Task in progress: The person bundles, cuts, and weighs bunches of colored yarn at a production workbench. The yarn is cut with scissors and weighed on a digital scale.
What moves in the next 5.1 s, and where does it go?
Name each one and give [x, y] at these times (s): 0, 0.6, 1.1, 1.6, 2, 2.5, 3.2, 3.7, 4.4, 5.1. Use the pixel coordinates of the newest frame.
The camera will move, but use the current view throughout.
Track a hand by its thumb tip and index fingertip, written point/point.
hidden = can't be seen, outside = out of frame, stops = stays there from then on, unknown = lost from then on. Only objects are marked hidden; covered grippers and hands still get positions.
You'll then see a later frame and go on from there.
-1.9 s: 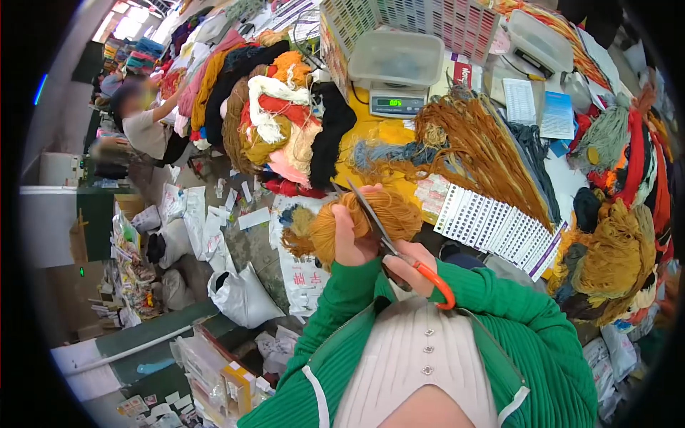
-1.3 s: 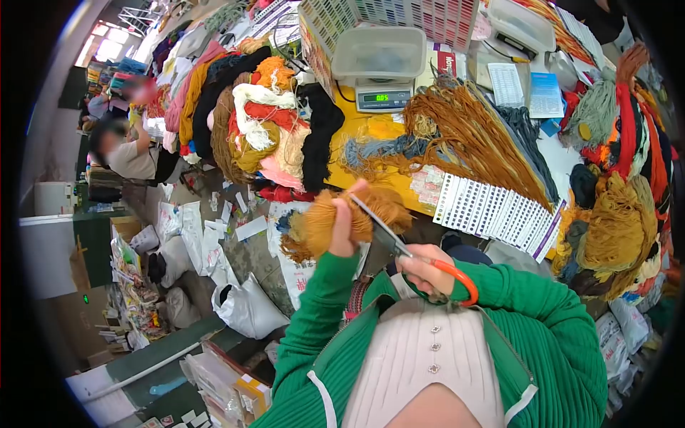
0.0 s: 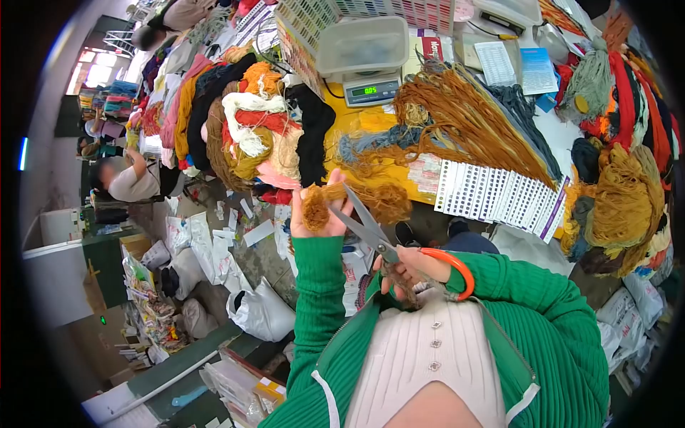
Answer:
orange-handled scissors: [392, 253] [396, 236] [412, 229] [373, 265] [371, 275] [376, 282] [411, 237] [359, 268] [388, 245] [381, 226]
large golden-brown yarn hank: [340, 203] [367, 209] [353, 225] [251, 266] [252, 265] [281, 254] [245, 274] [295, 271] [326, 251] [285, 271]
left hand: [295, 191]/[308, 192] [345, 199]/[359, 201] [339, 224]/[364, 211] [216, 258]/[220, 231] [229, 227]/[203, 239] [261, 214]/[233, 221] [226, 226]/[247, 203] [246, 234]/[294, 200] [288, 200]/[341, 172] [237, 248]/[228, 243]
right hand: [399, 245]/[381, 270] [386, 234]/[387, 254] [407, 228]/[397, 238] [379, 292]/[370, 265] [379, 302]/[366, 274] [385, 310]/[368, 279] [403, 260]/[396, 234] [358, 290]/[351, 264] [394, 264]/[384, 255] [381, 257]/[362, 234]

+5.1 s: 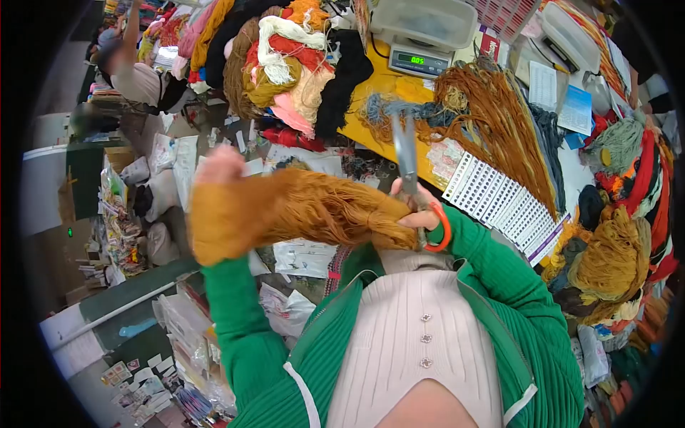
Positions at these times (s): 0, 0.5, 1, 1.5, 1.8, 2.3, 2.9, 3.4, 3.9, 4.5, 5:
orange-handled scissors: [414, 193] [437, 202] [507, 220] [528, 184] [568, 187] [571, 177] [572, 187] stops
large golden-brown yarn hank: [294, 212] [361, 224] [404, 198] [464, 184] [472, 192] [516, 176] [361, 167] [233, 139] [206, 147] [126, 146] [181, 107]
left hand: [244, 171]/[234, 162] [402, 205]/[403, 206] [399, 159]/[409, 164] [449, 154]/[457, 146] [405, 141]/[434, 116] [495, 124]/[478, 92] [377, 102]/[363, 50] [180, 131]/[241, 81] [152, 118]/[163, 111] unknown
right hand: [403, 226]/[390, 195] [428, 222]/[418, 188] [511, 236]/[494, 228] [526, 187]/[518, 201] [564, 191]/[566, 189] [570, 187]/[569, 189] [442, 226]/[395, 201] [276, 157]/[261, 135] [330, 183]/[343, 186] [302, 183]/[290, 176] [277, 150]/[274, 141]

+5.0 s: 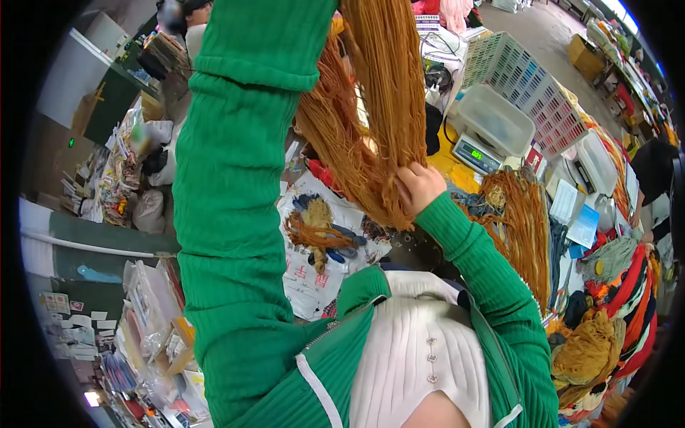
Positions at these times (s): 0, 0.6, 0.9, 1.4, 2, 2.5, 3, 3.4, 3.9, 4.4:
large golden-brown yarn hank: [375, 107] [394, 61] [392, 112] [380, 174] [299, 161] [351, 184] [374, 195] [405, 166] [468, 165] [478, 164]
right hand: [400, 188]/[401, 180] [429, 256]/[431, 247] [440, 231]/[441, 220] [435, 241]/[435, 233] [452, 249]/[448, 248] [399, 229]/[403, 206] [379, 226]/[377, 219] [434, 205]/[436, 192] [481, 180]/[474, 181] [495, 177]/[491, 183]

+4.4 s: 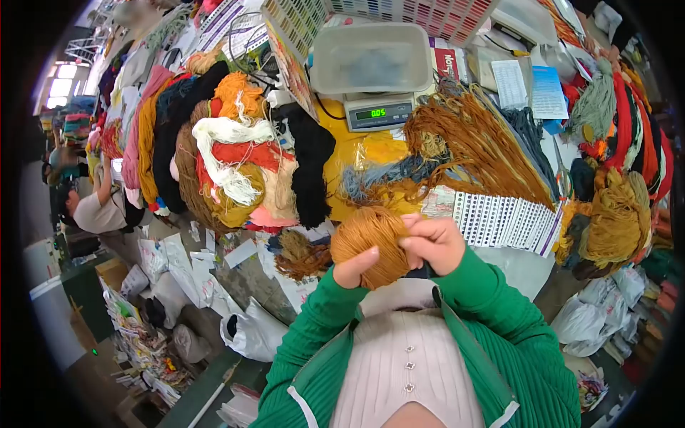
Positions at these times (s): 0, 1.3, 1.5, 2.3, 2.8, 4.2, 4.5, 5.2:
large golden-brown yarn hank: [370, 245] [315, 252] [304, 264] [283, 285] [289, 273] [313, 260] [311, 251] [320, 256]
small golden-brown yarn bunch: hidden [426, 186] [454, 157] [436, 27] [360, 49] [349, 72] stops
left hand: [376, 252]/[405, 220] [260, 266]/[263, 273] [248, 299]/[252, 298] [250, 311]/[254, 312] [257, 302]/[268, 284] [277, 258]/[296, 232] [312, 243]/[329, 224] [322, 253]/[340, 235]
right hand: [405, 242]/[404, 251] [467, 153]/[463, 157] [533, 92]/[530, 95] outside [367, 53]/[369, 56] [356, 290]/[343, 280] [359, 242]/[354, 237] [360, 237]/[351, 239]

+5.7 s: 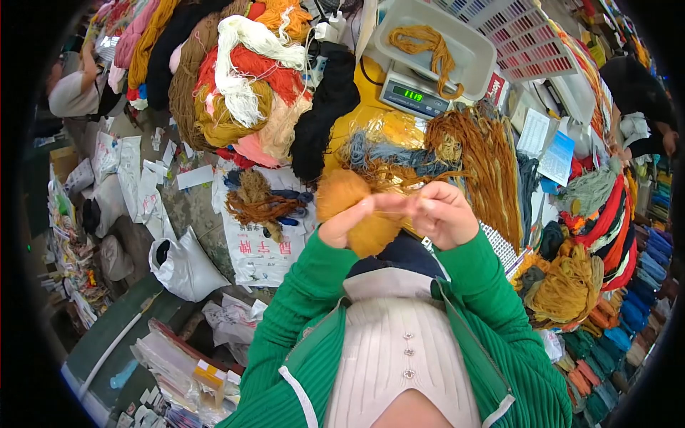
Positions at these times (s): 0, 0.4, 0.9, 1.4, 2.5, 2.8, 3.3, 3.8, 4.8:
large golden-brown yarn hank: [356, 212] [301, 230] [295, 244] [314, 238] [307, 244] [300, 254] [318, 277] [335, 287] [326, 259]
small golden-brown yarn bunch: [428, 49] [428, 49] [428, 49] [428, 49] [390, 101] [330, 213] hidden hidden hidden
thin wisp of golden yarn strands: hidden [403, 165] [414, 154] [413, 146] hidden hidden hidden hidden hidden
left hand: [366, 201]/[388, 205] [263, 257]/[265, 260] [279, 281]/[280, 282] [287, 272]/[287, 275] [276, 280]/[279, 283] [301, 261]/[307, 272] [328, 279]/[336, 282] [336, 283]/[374, 255] [341, 251]/[359, 235]
right hand: [423, 205]/[418, 202] [439, 161]/[438, 160] [439, 131]/[435, 132] [458, 147]/[445, 140] [371, 202]/[368, 209] [349, 221]/[328, 193] [369, 276]/[353, 235] [362, 287]/[357, 277] [368, 260]/[361, 257]

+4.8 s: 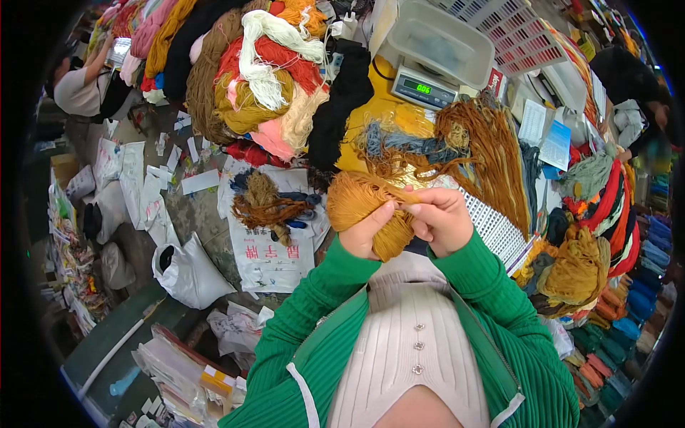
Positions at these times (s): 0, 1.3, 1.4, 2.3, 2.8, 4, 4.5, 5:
large golden-brown yarn hank: [369, 211] [259, 262] [288, 247] [367, 179] [375, 200] [378, 219] [379, 224] [382, 225]
small golden-brown yarn bunch: hidden [496, 47] [466, 38] [451, 54] stops
left hand: [384, 201]/[398, 188] [230, 266]/[234, 268] [241, 265]/[245, 267] [380, 169]/[400, 156] [397, 192]/[408, 184] [393, 210]/[409, 193] [388, 215]/[407, 194] [399, 218]/[409, 204]
right hand: [413, 205]/[405, 203] [583, 15]/[578, 12] [524, 14]/[521, 12] [415, 174]/[412, 173] [420, 198]/[411, 195] [433, 206]/[421, 205] [419, 220]/[409, 218] [423, 219]/[417, 214]

